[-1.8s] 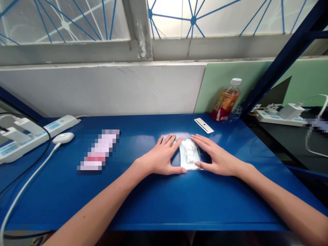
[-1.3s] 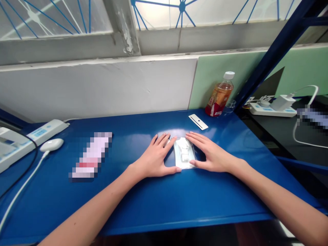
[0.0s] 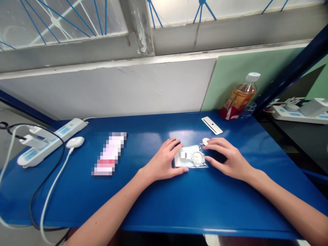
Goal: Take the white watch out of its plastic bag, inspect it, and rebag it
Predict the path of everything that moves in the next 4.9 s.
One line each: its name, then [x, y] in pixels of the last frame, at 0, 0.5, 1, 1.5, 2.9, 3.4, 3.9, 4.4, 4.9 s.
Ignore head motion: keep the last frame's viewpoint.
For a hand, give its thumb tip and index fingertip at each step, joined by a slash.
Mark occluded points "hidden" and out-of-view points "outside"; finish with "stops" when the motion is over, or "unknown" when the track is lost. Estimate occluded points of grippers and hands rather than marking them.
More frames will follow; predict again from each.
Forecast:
left hand: [188, 170]/[185, 146] [187, 173]/[185, 147] [187, 169]/[186, 148] [181, 155]/[188, 148] [185, 168]/[182, 145] [185, 168]/[183, 145] [184, 168]/[182, 146] [183, 166]/[182, 144] [183, 165]/[182, 144]
right hand: [207, 158]/[201, 150] [205, 168]/[199, 147] [204, 167]/[198, 147] [208, 154]/[204, 149] [203, 156]/[196, 145] [207, 156]/[193, 150] [209, 153]/[198, 149] [206, 159]/[199, 149] [209, 156]/[206, 152]

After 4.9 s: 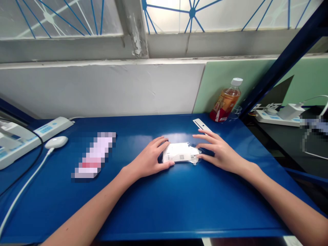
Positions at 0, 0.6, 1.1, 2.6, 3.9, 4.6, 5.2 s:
white wristwatch: hidden [197, 152] [213, 143] [177, 136] [178, 136] [178, 136] [183, 140]
clear plastic bag with white insert: [180, 152] [178, 152] [177, 153] [172, 149] stops
left hand: [174, 164]/[173, 144] [174, 164]/[171, 144] [172, 164]/[171, 146] [183, 142]/[195, 151] [182, 143]/[194, 151] [182, 143]/[194, 152] [190, 149]/[197, 153]
right hand: [199, 155]/[197, 152] [194, 159]/[190, 148] [214, 137]/[214, 139] [177, 120]/[162, 124] [185, 110]/[161, 126] [181, 116]/[162, 126] [176, 116]/[178, 124]

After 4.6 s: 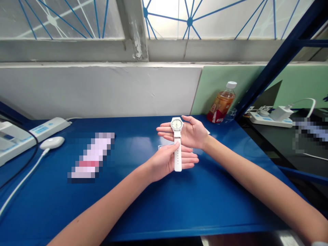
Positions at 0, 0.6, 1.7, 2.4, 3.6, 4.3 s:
white wristwatch: [177, 135] [182, 139] [181, 137] [182, 139] [184, 142] [189, 141]
left hand: [181, 142]/[192, 151] [189, 147]/[196, 151] [187, 147]/[196, 151] [189, 149]/[199, 153] [185, 142]/[192, 144] [188, 147]/[196, 156]
right hand: [180, 116]/[161, 125] [176, 115]/[177, 123] [178, 117]/[165, 121] [182, 111]/[163, 123] [188, 126]/[182, 130] [198, 119]/[179, 128]

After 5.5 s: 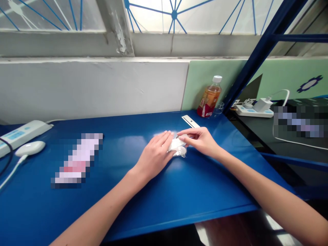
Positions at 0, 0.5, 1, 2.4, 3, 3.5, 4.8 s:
white wristwatch: [177, 143] [183, 137] [178, 143] hidden hidden hidden hidden
clear plastic bag with white insert: [175, 150] [170, 147] [171, 147] [169, 146] stops
left hand: [176, 151]/[174, 135] [167, 155]/[168, 140] stops
right hand: [180, 138]/[177, 136] [188, 130]/[189, 135] [182, 141]/[179, 142] [181, 154]/[174, 132] [181, 149]/[175, 133] [178, 151]/[171, 142] [175, 156]/[167, 144]

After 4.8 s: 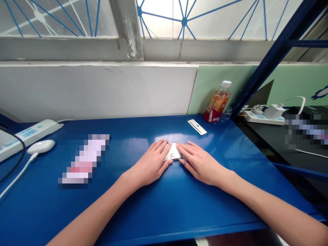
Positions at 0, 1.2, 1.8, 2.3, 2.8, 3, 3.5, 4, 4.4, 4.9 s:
white wristwatch: hidden [182, 144] [179, 154] [176, 153] stops
clear plastic bag with white insert: [174, 152] [180, 148] [179, 161] [177, 157] stops
left hand: [172, 161]/[173, 145] [163, 152]/[166, 133] [178, 175]/[179, 143] [178, 170]/[175, 143] [175, 168]/[173, 142] [174, 165]/[171, 143] [170, 156]/[168, 147] [175, 165]/[172, 143] stops
right hand: [181, 161]/[173, 148] [195, 138]/[194, 141] [186, 142]/[185, 146] [183, 173]/[178, 142] [184, 172]/[180, 140] stops

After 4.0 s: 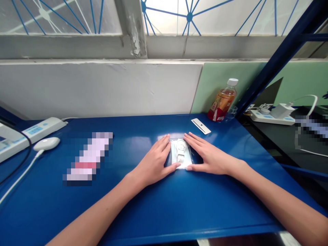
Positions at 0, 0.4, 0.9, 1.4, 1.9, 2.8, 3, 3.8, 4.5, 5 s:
clear plastic bag with white insert: [181, 154] [181, 154] [180, 154] [177, 149] [177, 152] [177, 152] [177, 152] [177, 152] [180, 151] [180, 150]
left hand: [179, 164]/[175, 142] [179, 167]/[176, 140] [179, 166]/[176, 140] [171, 154]/[172, 141] [172, 162]/[169, 141] [171, 164]/[167, 141] [171, 165]/[167, 141] [171, 165]/[168, 141] [172, 157]/[176, 148] [172, 159]/[175, 141]
right hand: [188, 171]/[182, 138] [188, 171]/[183, 137] [189, 170]/[183, 137] [191, 150]/[188, 151] [190, 161]/[183, 140] [190, 164]/[184, 140] [190, 163]/[185, 139] [191, 161]/[186, 141] [194, 157]/[184, 150] [191, 145]/[187, 139]

